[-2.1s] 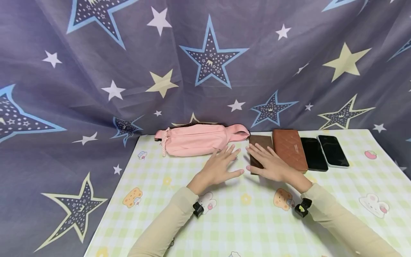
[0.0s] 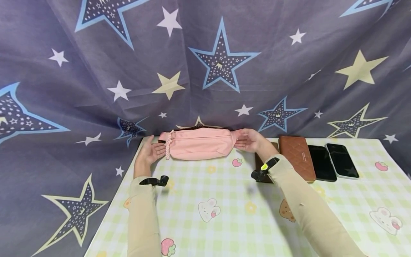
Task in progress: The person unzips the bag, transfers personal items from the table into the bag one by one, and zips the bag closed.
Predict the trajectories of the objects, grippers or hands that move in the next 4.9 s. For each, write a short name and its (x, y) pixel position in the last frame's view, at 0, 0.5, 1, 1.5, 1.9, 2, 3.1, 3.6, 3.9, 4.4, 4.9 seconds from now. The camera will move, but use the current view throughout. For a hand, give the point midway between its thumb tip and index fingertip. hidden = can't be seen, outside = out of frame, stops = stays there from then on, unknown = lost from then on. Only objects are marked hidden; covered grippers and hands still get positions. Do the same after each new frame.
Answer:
pink waist bag: (201, 144) (201, 143) (203, 140) (209, 144) (218, 148) (218, 148) (220, 153) stops
left hand: (154, 140) (160, 141) (163, 141) (167, 142) (174, 142) (175, 142) (183, 142) stops
right hand: (231, 135) (226, 135) (230, 131) (240, 132) (250, 139) (251, 140) (251, 147) (252, 145) (252, 144) (251, 144) (252, 140)

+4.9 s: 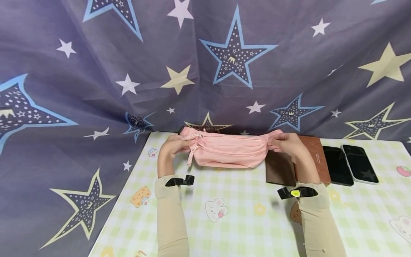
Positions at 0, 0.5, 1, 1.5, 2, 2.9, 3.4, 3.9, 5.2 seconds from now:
right hand: (264, 139) (248, 129) (198, 140) (190, 153) (189, 158) (203, 156) (205, 159) (210, 157) (237, 155)

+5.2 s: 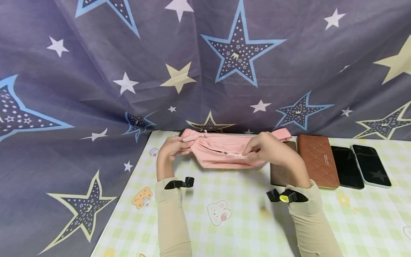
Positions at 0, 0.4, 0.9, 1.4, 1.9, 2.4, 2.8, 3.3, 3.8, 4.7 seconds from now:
left hand: (188, 143) (186, 143) (186, 143) (186, 143) (184, 144) (182, 144) (181, 144) (182, 142) (181, 142) (211, 135)
right hand: (241, 157) (251, 155) (261, 154) (272, 151) (280, 148) (282, 146) (282, 144) (277, 149) (274, 148) (245, 133)

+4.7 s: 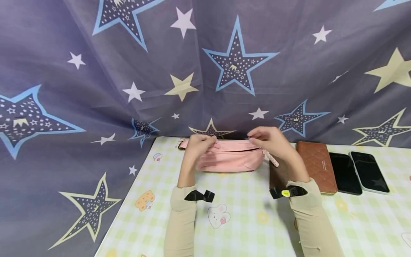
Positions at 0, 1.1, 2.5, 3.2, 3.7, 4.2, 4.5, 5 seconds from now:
pink waist bag: (228, 156) (228, 158) (242, 176) (234, 165) (230, 166) (232, 157) (225, 157) (227, 158)
left hand: (212, 140) (215, 154) (232, 155) (224, 148) (218, 150) (219, 142) (213, 139) (221, 138)
right hand: (244, 138) (224, 145) (237, 158) (234, 152) (233, 155) (234, 143) (233, 150) (234, 143)

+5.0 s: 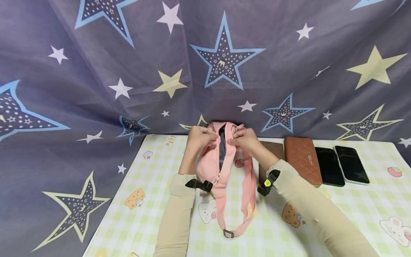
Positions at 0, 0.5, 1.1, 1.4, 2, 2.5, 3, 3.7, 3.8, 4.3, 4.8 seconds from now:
left hand: (211, 135) (208, 131) (209, 139) stops
right hand: (224, 140) (227, 137) (232, 149) (232, 150) (237, 148) (235, 151) (229, 148) (229, 149) (229, 149) (228, 148) (239, 134)

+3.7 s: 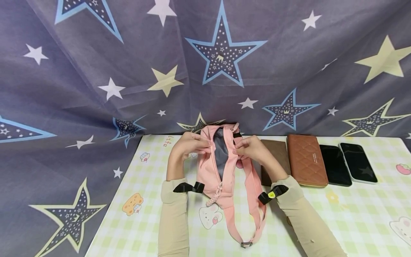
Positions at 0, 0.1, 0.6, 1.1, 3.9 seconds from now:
right hand: (229, 150) (229, 149) (229, 149) (240, 134) unknown

